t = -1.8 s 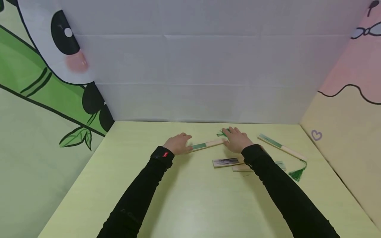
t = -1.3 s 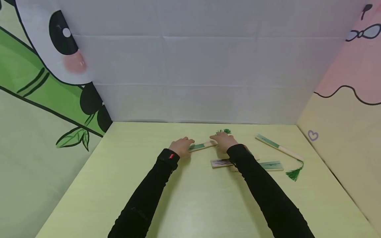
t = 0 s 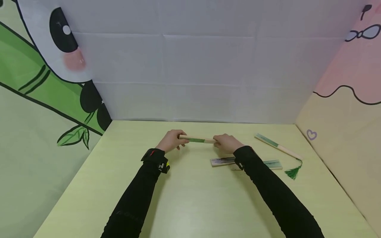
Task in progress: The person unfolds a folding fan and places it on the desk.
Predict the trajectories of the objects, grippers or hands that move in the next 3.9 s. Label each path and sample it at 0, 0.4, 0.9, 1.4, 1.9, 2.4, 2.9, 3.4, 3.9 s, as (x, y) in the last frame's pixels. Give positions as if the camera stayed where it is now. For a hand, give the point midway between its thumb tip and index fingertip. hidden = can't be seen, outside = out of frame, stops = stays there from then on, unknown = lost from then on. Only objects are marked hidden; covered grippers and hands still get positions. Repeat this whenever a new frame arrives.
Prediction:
left hand: (183, 140) (183, 134) (180, 122) (188, 122) (197, 130) (197, 139) stops
right hand: (209, 145) (211, 148) (203, 148) (196, 146) (196, 139) (196, 146) (199, 149) (199, 148) (202, 149)

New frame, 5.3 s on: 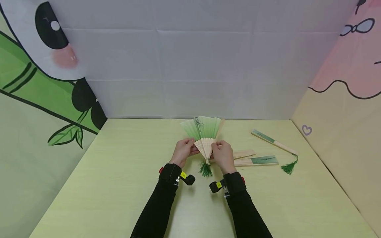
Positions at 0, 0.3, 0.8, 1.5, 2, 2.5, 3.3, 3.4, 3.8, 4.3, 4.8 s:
green folding fan with tassel: (204, 137) (205, 135) (206, 135) (206, 133) (207, 132) (208, 130) (207, 124) (205, 123) (178, 123) (137, 131) (115, 140)
left hand: (191, 140) (190, 140) (189, 139) (184, 139) (182, 140) (182, 138) (179, 136) (176, 136) (153, 138) (117, 149) (103, 159)
right hand: (208, 143) (209, 144) (210, 144) (213, 141) (216, 140) (219, 139) (219, 136) (216, 135) (192, 128) (152, 128) (131, 133)

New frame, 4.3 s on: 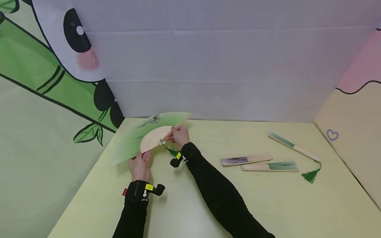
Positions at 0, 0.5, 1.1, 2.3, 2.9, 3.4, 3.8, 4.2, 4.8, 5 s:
green folding fan with tassel: (151, 132) (130, 140) (129, 145) stops
white floral folding fan: (246, 160) (246, 160) (246, 160) (246, 160) (246, 160) (255, 164) (258, 164) (257, 154) (252, 135) (252, 140)
left hand: (133, 148) (120, 158) (124, 163) (192, 146) (219, 160) (224, 165) (225, 163) (224, 156) (216, 131) (219, 130)
right hand: (166, 129) (146, 133) (146, 136) (217, 153) (249, 159) (253, 161) (252, 162) (251, 158) (243, 152) (238, 155)

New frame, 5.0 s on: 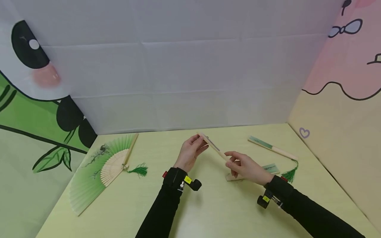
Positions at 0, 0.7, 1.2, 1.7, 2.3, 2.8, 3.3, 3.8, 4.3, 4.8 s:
white floral folding fan: (219, 153) (212, 156) (210, 160) (206, 162) (205, 158) (206, 155) (205, 155) (205, 153) (203, 146) (202, 144)
left hand: (199, 136) (206, 148) (204, 151) (200, 153) (195, 153) (191, 152) (187, 155) (180, 157) (173, 158) (174, 159)
right hand: (219, 160) (206, 161) (203, 166) (201, 162) (204, 160) (208, 158) (212, 158) (215, 159) (218, 154) (216, 148)

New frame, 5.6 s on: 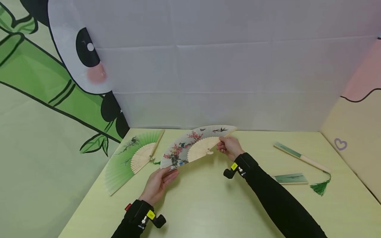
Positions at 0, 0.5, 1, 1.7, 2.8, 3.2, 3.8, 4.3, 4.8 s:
white floral folding fan: (198, 141) (178, 147) (175, 151) (174, 155) stops
pale green ribbed folding fan: (284, 179) (284, 179) (284, 179) (284, 179) (284, 179) (284, 179) (276, 188) (275, 187) (268, 186)
left hand: (166, 165) (162, 181) (168, 185) (162, 194) (188, 176) (211, 172) (253, 181) (260, 186) (254, 187)
right hand: (213, 139) (195, 139) (191, 141) (191, 144) (221, 154) (254, 166) (278, 190) (274, 191) (260, 184)

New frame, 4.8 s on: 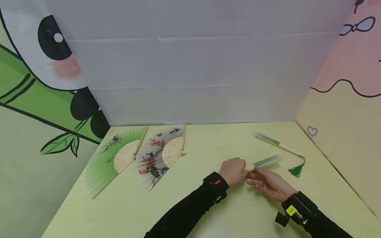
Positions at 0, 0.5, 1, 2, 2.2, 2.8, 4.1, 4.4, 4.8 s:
pale green ribbed folding fan: (255, 166) (238, 165) (221, 159) (206, 151) (206, 150) (203, 145) (219, 136) (220, 135) (219, 142)
left hand: (240, 171) (232, 164) (216, 159) (198, 155) (197, 155) (188, 153) (176, 154) (185, 165) (201, 178)
right hand: (245, 168) (234, 162) (217, 158) (208, 152) (210, 152) (213, 151) (233, 138) (236, 137) (235, 133)

